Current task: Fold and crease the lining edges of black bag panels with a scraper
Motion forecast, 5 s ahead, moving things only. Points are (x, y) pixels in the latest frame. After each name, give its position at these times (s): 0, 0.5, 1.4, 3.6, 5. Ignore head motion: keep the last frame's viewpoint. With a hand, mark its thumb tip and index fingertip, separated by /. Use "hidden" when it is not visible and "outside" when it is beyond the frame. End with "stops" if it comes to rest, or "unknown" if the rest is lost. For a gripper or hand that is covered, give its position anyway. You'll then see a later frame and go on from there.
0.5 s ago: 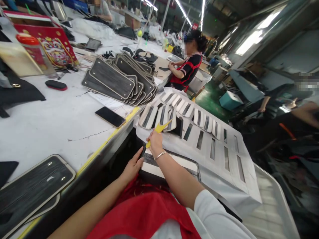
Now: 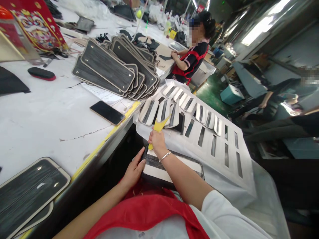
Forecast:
yellow plastic scraper: (158, 129) (154, 129) (159, 130) (159, 130) (141, 137)
black bag with white-striped bottom: (172, 169) (171, 169) (171, 168) (170, 168) (177, 162)
left hand: (145, 160)/(144, 149) (144, 161)/(143, 150) (151, 142)/(155, 143) (151, 143)/(153, 144) (152, 128)/(155, 133)
right hand: (151, 130)/(152, 127) (150, 131)/(150, 126) (154, 129)/(155, 127) (155, 125)/(153, 126) (141, 140)/(138, 140)

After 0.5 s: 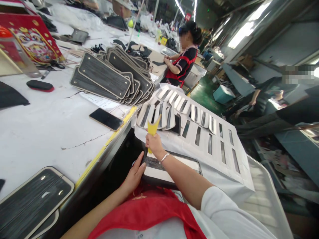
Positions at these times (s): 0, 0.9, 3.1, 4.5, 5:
yellow plastic scraper: (152, 132) (157, 132) (157, 133) (140, 140) (157, 133)
black bag with white-striped bottom: (170, 169) (170, 168) (169, 168) (174, 161) (176, 170)
left hand: (144, 163)/(143, 153) (150, 145)/(153, 145) (150, 146)/(152, 146) (150, 131)/(152, 136) (145, 148)/(146, 142)
right hand: (148, 135)/(148, 130) (151, 132)/(153, 130) (152, 129)/(151, 129) (140, 144)/(137, 144) (153, 132)/(151, 137)

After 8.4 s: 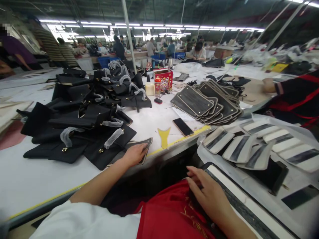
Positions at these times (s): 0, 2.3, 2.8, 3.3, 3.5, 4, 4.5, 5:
black base panel with metal studs: (132, 152) (227, 200) (227, 202) (227, 206) (245, 221) (245, 218) (245, 215) (243, 214)
right hand: (188, 177)/(186, 167) outside outside outside outside outside outside outside

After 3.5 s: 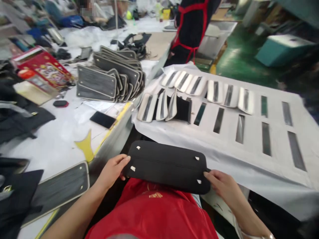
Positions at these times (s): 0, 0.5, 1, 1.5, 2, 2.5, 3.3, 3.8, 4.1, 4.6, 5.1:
black base panel with metal studs: (167, 166) (162, 165) (161, 163) (160, 164) (158, 164) (159, 164) (160, 162) (160, 160) (155, 164) (165, 164) (169, 163)
left hand: (131, 157)/(130, 164) (127, 154)/(124, 163) (128, 153)/(122, 162) (128, 155)/(123, 162) (127, 156)/(123, 162) (128, 156)/(123, 162) (127, 154)/(122, 162) (129, 151)/(121, 159) unknown
right hand: (202, 171)/(209, 181) (199, 170)/(207, 181) (198, 169)/(207, 181) (195, 169)/(206, 181) (193, 171)/(205, 181) (195, 169)/(206, 181) (195, 168)/(206, 181) (196, 167)/(207, 178) (201, 170)/(207, 180) (207, 174)/(210, 183) (206, 170)/(213, 184)

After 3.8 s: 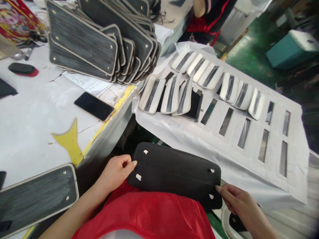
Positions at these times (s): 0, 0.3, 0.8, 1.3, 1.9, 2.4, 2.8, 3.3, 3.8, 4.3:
black base panel with metal studs: (175, 175) (166, 175) (183, 182) (188, 182) (189, 182) (189, 185) stops
right hand: (215, 185)/(226, 199) (221, 189)/(226, 200) (227, 194)/(230, 205) (225, 189)/(231, 205) (225, 191)/(231, 206) (224, 193)/(231, 205) (227, 188)/(230, 201) (226, 189)/(231, 201) (226, 190)/(228, 202) (224, 206)/(223, 216)

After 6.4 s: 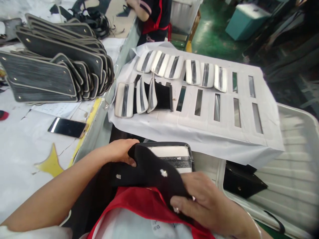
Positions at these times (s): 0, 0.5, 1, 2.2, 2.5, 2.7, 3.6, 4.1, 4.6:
black base panel with metal studs: (149, 176) (147, 165) (155, 166) (158, 167) (155, 166) (154, 166) (147, 168) (143, 163) (138, 166)
left hand: (134, 165)/(140, 148) (143, 162)/(150, 143) (192, 149)/(189, 146) (193, 153)/(194, 147) (189, 177)/(197, 173) (187, 177)/(196, 173) (110, 161)/(108, 156) (110, 163)/(109, 164) (109, 166)/(103, 176)
right hand: (173, 194)/(183, 204) (190, 161)/(200, 173) (193, 161)/(200, 171) (197, 179)/(200, 188) (198, 180)/(204, 192) (208, 179)/(208, 191) (150, 161)/(149, 145) (118, 168)/(116, 151) (114, 168)/(112, 150)

